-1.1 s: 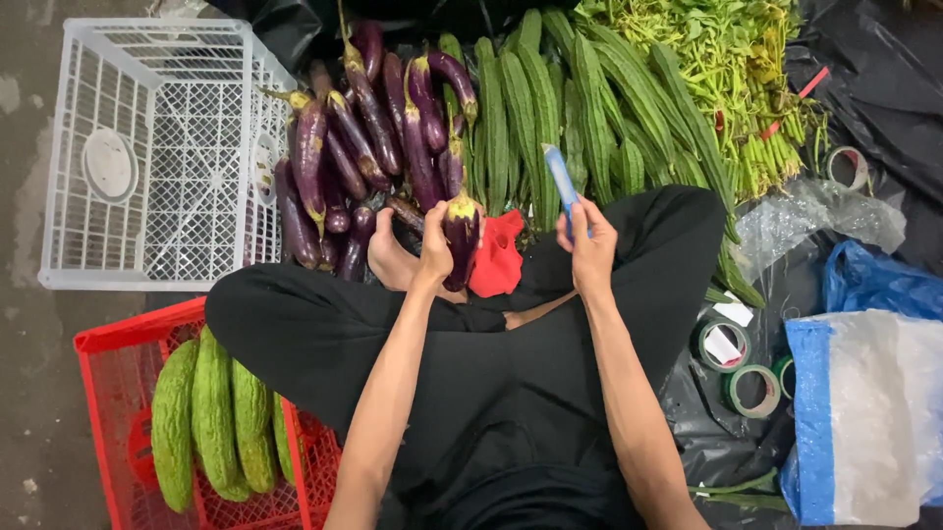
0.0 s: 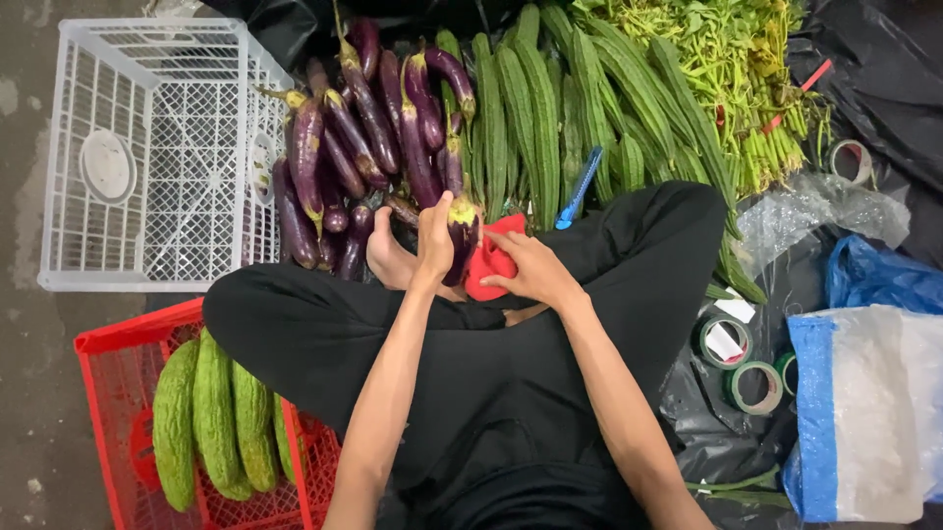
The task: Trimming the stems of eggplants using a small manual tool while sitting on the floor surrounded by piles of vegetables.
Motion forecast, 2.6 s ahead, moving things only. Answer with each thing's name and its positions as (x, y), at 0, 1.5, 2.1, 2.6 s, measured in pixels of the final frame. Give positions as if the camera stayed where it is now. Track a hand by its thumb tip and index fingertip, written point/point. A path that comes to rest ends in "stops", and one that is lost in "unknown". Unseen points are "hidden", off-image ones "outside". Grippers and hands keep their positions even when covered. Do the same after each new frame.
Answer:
short purple eggplant: (461, 241) (492, 245) (491, 256) hidden
red cloth: (492, 258) (501, 231) (506, 230) (498, 240)
left hand: (443, 195)/(449, 236) (469, 221)/(499, 248) (459, 220)/(505, 238) (479, 234)/(501, 226)
right hand: (484, 282)/(487, 232) (509, 253)/(504, 243) (522, 251)/(508, 237) (511, 256)/(504, 247)

